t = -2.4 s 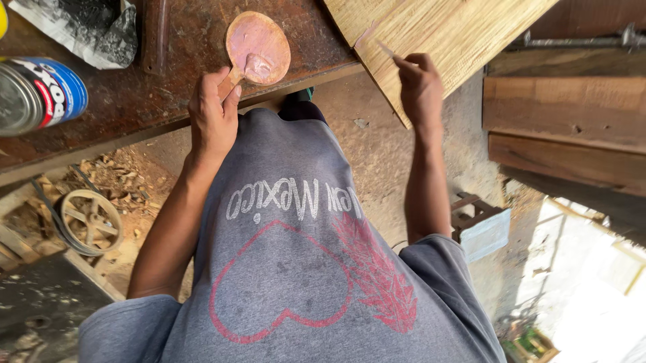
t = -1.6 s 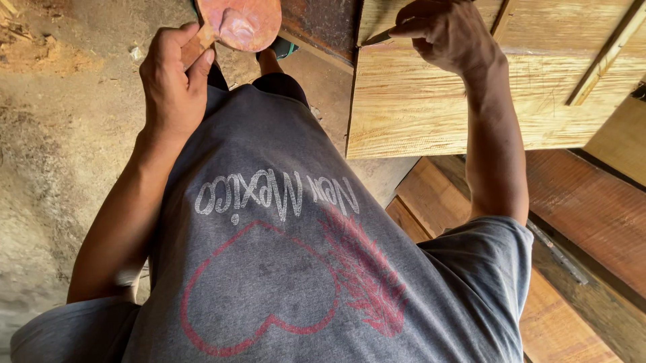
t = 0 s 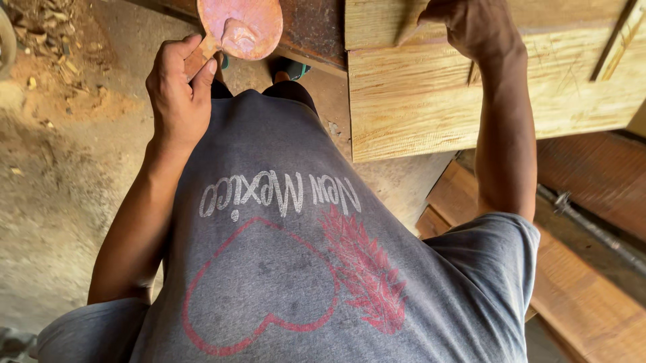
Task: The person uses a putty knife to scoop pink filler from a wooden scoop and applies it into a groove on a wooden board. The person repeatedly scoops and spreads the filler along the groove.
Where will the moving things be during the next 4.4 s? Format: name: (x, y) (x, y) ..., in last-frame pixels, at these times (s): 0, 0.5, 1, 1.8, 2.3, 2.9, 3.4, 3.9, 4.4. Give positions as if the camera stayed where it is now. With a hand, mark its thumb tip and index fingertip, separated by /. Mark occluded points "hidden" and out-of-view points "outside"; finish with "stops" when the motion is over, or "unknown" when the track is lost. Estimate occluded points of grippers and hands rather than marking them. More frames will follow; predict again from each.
round wooden scoop with pink filler: (238, 23) (236, 32) (215, 23) (221, 5) (216, 1) outside outside outside outside
narrow metal putty knife: (414, 27) (435, 33) (455, 39) (335, 89) (340, 85) (339, 83) (341, 85) (359, 86) (358, 85)
left hand: (214, 62)/(196, 45) (207, 64)/(189, 47) (186, 53)/(168, 37) (181, 21)/outside (177, 17)/outside stops

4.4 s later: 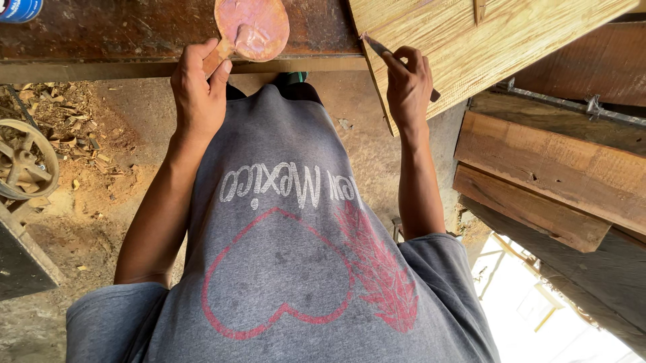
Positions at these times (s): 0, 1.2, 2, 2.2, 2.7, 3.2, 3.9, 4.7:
narrow metal putty knife: (384, 52) (385, 49) (381, 49) (380, 51) (366, 62) (368, 57) (379, 53) (352, 66)
right hand: (390, 61)/(385, 56) (390, 58)/(384, 51) (391, 64)/(384, 53) (387, 62)/(382, 56) (375, 92)/(366, 69) (375, 86)/(368, 68) (391, 73)/(380, 57) (364, 89)/(358, 72)

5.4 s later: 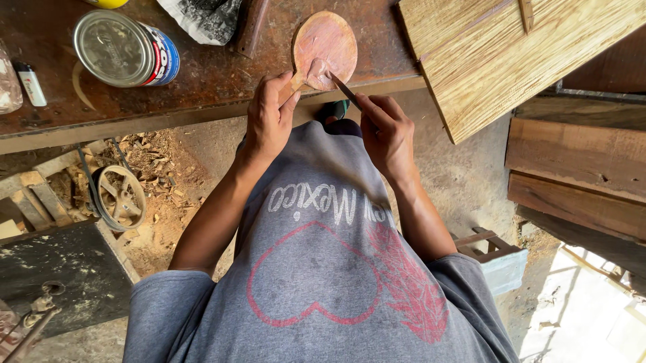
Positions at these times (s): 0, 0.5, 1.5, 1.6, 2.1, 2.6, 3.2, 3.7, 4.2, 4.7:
narrow metal putty knife: (345, 91) (409, 72) (451, 24) (450, 24) (425, 34) (456, 31) (466, 21) (436, 47) (461, 16) (481, 28)
left hand: (297, 93)/(287, 73) (300, 90)/(294, 73) (310, 94)/(300, 79) (310, 94)/(300, 77) (309, 95)/(299, 79) (305, 94)/(294, 79) stops
right hand: (366, 112)/(359, 94) (417, 98)/(416, 78) (450, 48)/(456, 34) (449, 46)/(455, 33) (417, 54)/(430, 53) (450, 52)/(458, 44) (465, 34)/(466, 25) (450, 59)/(451, 50) (450, 44)/(454, 29) (488, 50)/(486, 33)

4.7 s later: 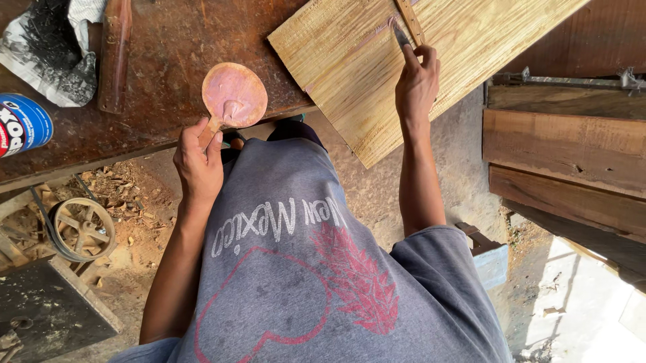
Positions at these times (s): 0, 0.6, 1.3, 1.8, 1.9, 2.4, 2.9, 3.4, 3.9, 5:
narrow metal putty knife: (402, 39) (406, 34) (391, 48) (403, 36) (399, 38) (402, 34) (405, 32) (391, 47) (381, 52) (401, 43)
right hand: (413, 61)/(407, 44) (414, 55)/(409, 37) (398, 70)/(391, 57) (411, 56)/(404, 45) (412, 55)/(406, 44) (413, 55)/(407, 42) (416, 52)/(410, 41) (402, 65)/(393, 56) (389, 77)/(382, 66) (409, 59)/(404, 49)

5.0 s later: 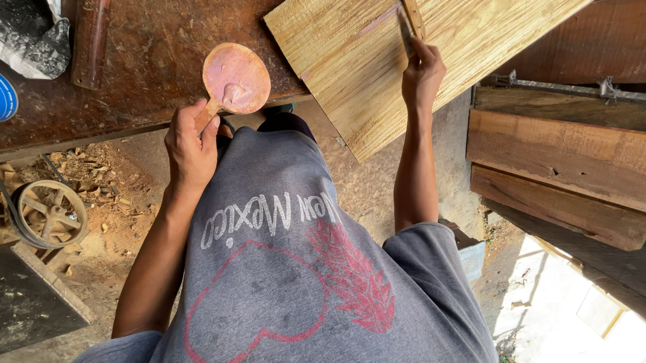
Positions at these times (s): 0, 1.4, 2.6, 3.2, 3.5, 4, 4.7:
round wooden scoop with pink filler: (235, 81) (238, 80) (246, 77) (251, 73) (228, 72) (228, 78) (232, 78)
narrow metal putty knife: (407, 36) (368, 61) (278, 112) (259, 111) (346, 82) (364, 66) (359, 64)
left hand: (215, 119)/(201, 104) (217, 118)/(202, 103) (224, 115)/(211, 99) (228, 112)/(216, 96) (211, 111)/(198, 96) (209, 113)/(195, 99) (214, 114)/(200, 98)
right hand: (414, 53)/(409, 42) (368, 84)/(367, 72) (310, 135)/(296, 120) (289, 136)/(275, 121) (351, 104)/(349, 88) (366, 92)/(365, 79) (367, 87)/(361, 75)

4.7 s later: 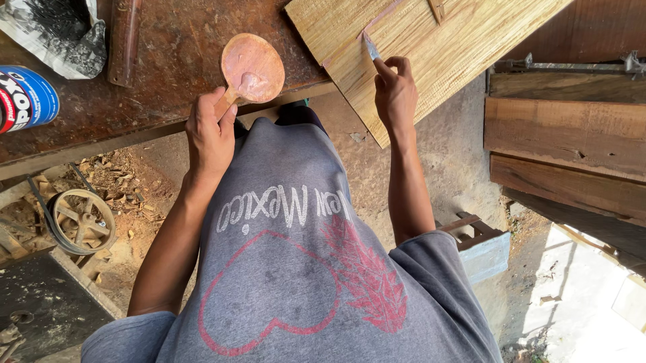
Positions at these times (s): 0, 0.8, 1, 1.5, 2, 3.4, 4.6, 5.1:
round wooden scoop with pink filler: (251, 71) (243, 73) (242, 73) (240, 75) (237, 74) (238, 78) (233, 68) (231, 68)
narrow metal putty knife: (373, 53) (361, 63) (364, 64) (398, 35) (375, 64) (392, 43) (349, 73) (351, 67)
left hand: (234, 107)/(221, 91) (226, 109)/(213, 95) (226, 110)/(212, 95) (223, 110)/(210, 98) (222, 110)/(207, 97) (221, 112)/(207, 99) (214, 106)/(199, 90) (214, 106)/(200, 90)
right hand: (382, 76)/(375, 64) (368, 87)/(363, 73) (371, 87)/(364, 79) (409, 58)/(401, 44) (389, 80)/(382, 70) (403, 55)/(399, 44) (355, 94)/(353, 77) (357, 90)/(353, 76)

